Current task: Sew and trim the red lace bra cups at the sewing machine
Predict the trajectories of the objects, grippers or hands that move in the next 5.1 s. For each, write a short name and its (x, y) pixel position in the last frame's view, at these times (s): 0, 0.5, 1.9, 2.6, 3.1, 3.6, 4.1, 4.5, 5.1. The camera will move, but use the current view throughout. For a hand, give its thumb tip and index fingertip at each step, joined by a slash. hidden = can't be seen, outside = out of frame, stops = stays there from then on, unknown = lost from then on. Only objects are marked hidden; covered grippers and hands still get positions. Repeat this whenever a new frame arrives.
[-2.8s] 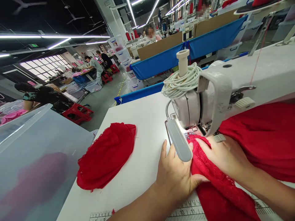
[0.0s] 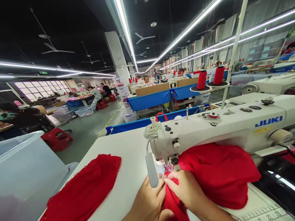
red lace bra cup piece: (174, 200) outside outside outside outside outside (178, 215) (176, 213) (175, 212)
left hand: (174, 219)/(170, 185) (177, 218)/(169, 183) (167, 178)/(159, 180) (166, 174)/(164, 173) unknown
right hand: (168, 175)/(167, 186) (174, 177)/(173, 183) (176, 181)/(172, 184) (174, 182)/(172, 186) (176, 182)/(171, 183) (177, 180)/(171, 180) (177, 179)/(171, 179) stops

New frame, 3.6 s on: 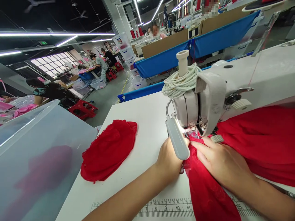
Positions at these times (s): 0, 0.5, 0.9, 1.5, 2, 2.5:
right hand: (202, 148)/(193, 146) (203, 147)/(193, 146) (206, 147)/(195, 147) (207, 147)/(196, 148) (208, 145)/(195, 143) (201, 142)/(200, 145)

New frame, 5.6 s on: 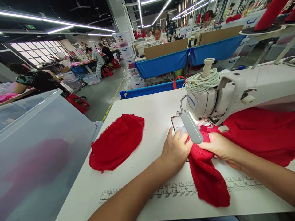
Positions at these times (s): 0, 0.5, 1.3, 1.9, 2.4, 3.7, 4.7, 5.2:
left hand: (188, 144)/(190, 143) (192, 142)/(194, 143) (198, 138)/(199, 140) (197, 138)/(199, 138) (193, 138)/(197, 138) (189, 145)/(195, 135) (189, 143)/(194, 136) (188, 143)/(195, 138)
right hand: (195, 142)/(196, 146) (203, 138)/(204, 136) (210, 138)/(199, 139) (212, 138)/(201, 139) (207, 137)/(199, 140) (208, 135)/(198, 136) (211, 127)/(218, 137) (211, 127)/(218, 136)

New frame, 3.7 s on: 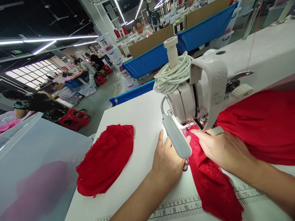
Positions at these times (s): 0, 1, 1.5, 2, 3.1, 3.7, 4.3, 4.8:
red lace bra cup piece: (212, 178) (211, 176) (211, 175) (210, 175) (228, 209) (224, 206) outside (243, 217)
left hand: (184, 151)/(189, 138) (183, 150)/(189, 139) (182, 150)/(190, 141) (186, 153)/(189, 147) (182, 193)/(189, 175) (174, 161)/(174, 163) (206, 184)/(190, 168) (192, 170)/(185, 166)
right hand: (205, 136)/(194, 137) (206, 127)/(216, 138) (206, 126)/(215, 138) (195, 133)/(203, 137) unknown

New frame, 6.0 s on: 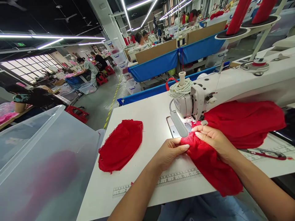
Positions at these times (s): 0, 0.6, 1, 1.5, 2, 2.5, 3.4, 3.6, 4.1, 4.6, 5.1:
red lace bra cup piece: (211, 165) (210, 166) (210, 166) (207, 168) (210, 167) (199, 171) (184, 171) (188, 165) (191, 163) (188, 162) (188, 162)
thread snips with red handles: (266, 154) (252, 160) (244, 164) (200, 145) (210, 144) (213, 155) (203, 148) (212, 143) (222, 150) (227, 157) (248, 156)
left hand: (193, 146)/(192, 150) (190, 142)/(188, 146) (193, 145)/(191, 150) (193, 146)/(194, 149) (196, 152)/(198, 153) (183, 138)/(179, 144) (181, 137)/(177, 144) (179, 135)/(175, 143) (177, 134)/(175, 137) (172, 137)/(169, 123) (171, 137)/(171, 143)

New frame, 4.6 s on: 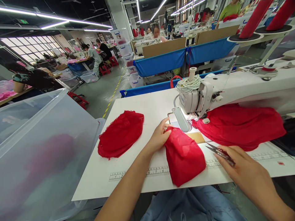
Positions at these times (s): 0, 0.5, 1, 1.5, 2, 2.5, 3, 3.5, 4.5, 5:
red lace bra cup piece: (184, 156) (185, 156) (162, 163) (173, 154) (172, 152) (171, 149) (168, 145) (167, 141) (171, 144) (172, 150)
thread snips with red handles: (222, 155) (242, 156) stops
left hand: (172, 132)/(170, 118) (171, 131)/(171, 137) (180, 139)/(179, 139) (174, 126)/(171, 130) (177, 129)/(178, 136) (174, 127)/(178, 131) (182, 139)/(181, 143) (185, 140)/(182, 142) (179, 139)/(182, 136) (179, 127)/(181, 130)
right hand: (217, 154)/(216, 150) (213, 152)/(208, 149) (190, 157)/(177, 141) (190, 153)/(189, 145) (192, 138)/(188, 138) (193, 137)/(190, 139) (191, 139)/(189, 142) (186, 166)/(178, 160) (191, 170)/(181, 163) (187, 164)/(180, 165)

